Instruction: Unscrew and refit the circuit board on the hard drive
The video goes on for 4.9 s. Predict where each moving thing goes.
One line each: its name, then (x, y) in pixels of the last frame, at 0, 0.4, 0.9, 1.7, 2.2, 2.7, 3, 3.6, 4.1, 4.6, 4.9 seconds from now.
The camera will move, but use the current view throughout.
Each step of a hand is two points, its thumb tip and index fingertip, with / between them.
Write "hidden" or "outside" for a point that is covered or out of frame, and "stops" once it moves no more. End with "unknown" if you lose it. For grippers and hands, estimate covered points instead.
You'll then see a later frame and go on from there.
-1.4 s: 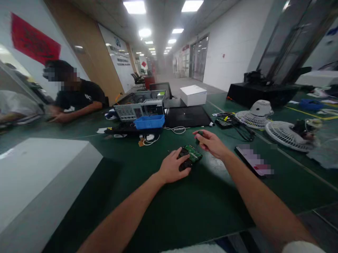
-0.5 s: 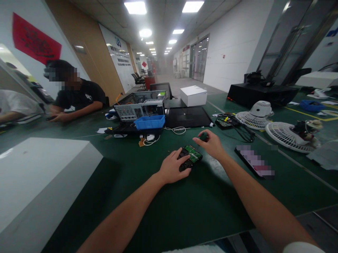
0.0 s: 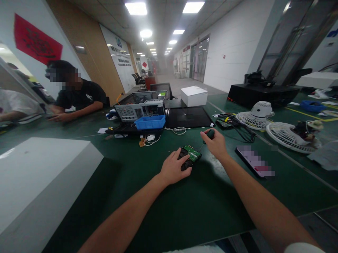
screwdriver with green and black handle: (208, 137) (211, 137) (210, 137) (201, 140) (191, 151) (196, 145) (199, 148) (200, 150) (200, 147) stops
left hand: (190, 169)/(189, 155) (172, 149)/(173, 146) (168, 152)/(170, 152) (170, 147)/(172, 147) (182, 149)/(180, 148) (173, 148)/(174, 146) (164, 150)/(167, 148) (165, 151)/(167, 150) (165, 150)/(167, 149) (181, 154)/(182, 151) (176, 153)/(180, 152)
right hand: (202, 132)/(204, 134) (205, 131)/(207, 134) (203, 132)/(206, 134) (194, 140)/(194, 139) (184, 152)/(182, 151) (192, 146)/(191, 146) (198, 151)/(199, 151) (198, 154)/(199, 153) (198, 149)/(199, 150) (198, 148)/(199, 150) (196, 145)/(199, 149)

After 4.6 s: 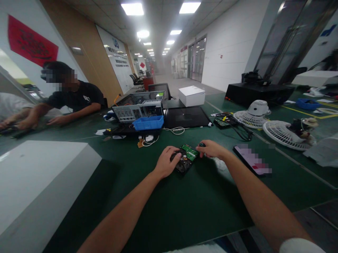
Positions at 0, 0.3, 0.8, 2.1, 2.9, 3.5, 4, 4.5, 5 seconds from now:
screwdriver with green and black handle: (201, 146) (200, 145) hidden (200, 136) stops
left hand: (180, 154)/(181, 151) (175, 153)/(179, 152) (178, 158)/(184, 154) (177, 163)/(187, 153) (178, 162)/(187, 151) stops

